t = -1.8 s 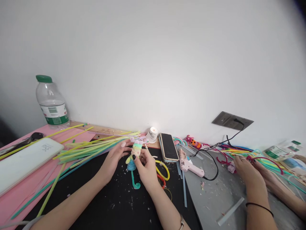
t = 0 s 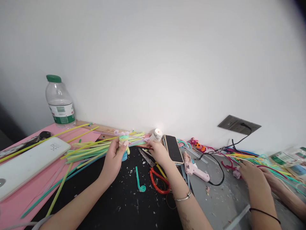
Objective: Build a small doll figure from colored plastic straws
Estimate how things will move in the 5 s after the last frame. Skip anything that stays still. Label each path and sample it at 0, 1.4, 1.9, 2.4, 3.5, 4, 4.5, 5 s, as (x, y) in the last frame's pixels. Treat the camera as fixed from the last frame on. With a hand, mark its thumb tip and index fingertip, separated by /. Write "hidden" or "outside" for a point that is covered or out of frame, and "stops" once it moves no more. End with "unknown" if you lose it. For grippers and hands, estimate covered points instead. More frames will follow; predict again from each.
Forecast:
small pipe-cleaner doll with blue skirt: (124, 145) (140, 162) (140, 162) (129, 152) (134, 155) (138, 156) (139, 159) (138, 159)
pink hot glue gun: (193, 169) (193, 169) (193, 169) (193, 169) (200, 158) (168, 160) (163, 162) (162, 162)
left hand: (127, 142)/(127, 139) (144, 156)/(146, 157) (144, 158)/(147, 156) (132, 146)/(133, 150) (137, 150)/(138, 152) (141, 155)/(142, 149) stops

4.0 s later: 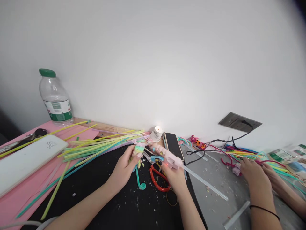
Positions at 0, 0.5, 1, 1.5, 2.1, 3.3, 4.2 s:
small pipe-cleaner doll with blue skirt: (138, 154) (138, 157) (138, 156) (135, 152) (132, 151) (140, 158) (142, 160)
pink hot glue gun: (168, 157) (163, 160) (162, 160) (185, 156) (193, 166) (196, 170) (196, 170)
left hand: (140, 153)/(142, 147) (141, 155)/(143, 149) (141, 155)/(142, 148) (137, 150)/(138, 144) (135, 148)/(136, 143) (143, 158)/(145, 150) (146, 161)/(148, 155)
right hand: (160, 162)/(158, 156) (157, 164)/(155, 161) (158, 165)/(159, 168) (180, 160)/(179, 157) (200, 169)/(196, 160) (157, 157)/(152, 156) (155, 158)/(151, 156)

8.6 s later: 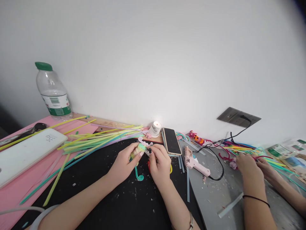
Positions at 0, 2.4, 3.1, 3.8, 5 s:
small pipe-cleaner doll with blue skirt: (139, 151) (127, 143) (134, 146) stops
short cream pipe cleaner: hidden (148, 142) (151, 140) (139, 154) (145, 153)
left hand: (142, 152)/(144, 147) (130, 138)/(130, 136) (137, 147)/(134, 136) (137, 144)/(138, 149) (138, 145)/(138, 150)
right hand: (153, 152)/(147, 147) (150, 139)/(146, 140) (159, 141)/(156, 140) (142, 156)/(137, 157) (144, 152)/(143, 158)

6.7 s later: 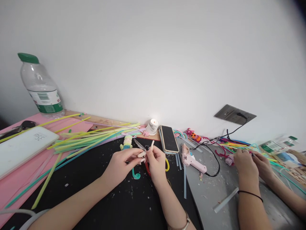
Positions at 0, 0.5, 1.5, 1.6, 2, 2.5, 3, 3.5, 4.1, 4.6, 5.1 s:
short cream pipe cleaner: (148, 151) (146, 152) (144, 150) (143, 151) (143, 152) (144, 155) (139, 164) (144, 152) (142, 150) (141, 153) (143, 149)
left hand: (142, 158)/(145, 153) (138, 153)/(141, 156) (139, 149)/(139, 150) (138, 148)/(138, 152) (138, 147)/(135, 157) (143, 159)/(136, 166) (144, 172)/(137, 176) (140, 155)/(144, 155) (139, 151)/(142, 148) (140, 154)/(142, 148) (137, 146)/(136, 146)
right hand: (148, 147)/(146, 156) (146, 148)/(147, 160) (144, 149)/(141, 158) (142, 150)/(138, 159) (141, 152)/(140, 163) (144, 154)/(148, 164) (136, 163)/(145, 172) (144, 148)/(142, 160) (145, 148)/(145, 152) (143, 150)/(144, 153) (150, 144)/(149, 150)

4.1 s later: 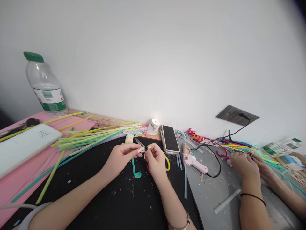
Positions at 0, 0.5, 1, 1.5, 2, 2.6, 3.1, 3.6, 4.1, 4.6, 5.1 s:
small pipe-cleaner doll with blue skirt: (129, 141) (129, 141) (129, 141) (129, 141) (130, 146) (135, 143) (133, 140) (135, 140) (129, 137) stops
short cream pipe cleaner: (143, 149) (142, 152) (144, 149) (142, 147) (142, 156) (141, 158) (141, 159) (143, 159) (145, 155) (143, 151) (143, 152)
left hand: (141, 150)/(143, 147) (141, 153)/(143, 148) (138, 145)/(137, 145) (134, 142)/(134, 142) (132, 148)/(121, 157) (138, 147)/(133, 150) (139, 144)/(135, 145) (139, 144)/(132, 147) (139, 147)/(139, 146) stops
right hand: (146, 147)/(147, 151) (145, 149)/(145, 152) (151, 143)/(150, 150) (146, 147)/(149, 150) (138, 156)/(134, 155) (142, 154)/(135, 155) (143, 153)/(135, 155) (146, 152)/(137, 155) (146, 151)/(141, 154) (144, 151)/(142, 149) (145, 153)/(141, 151)

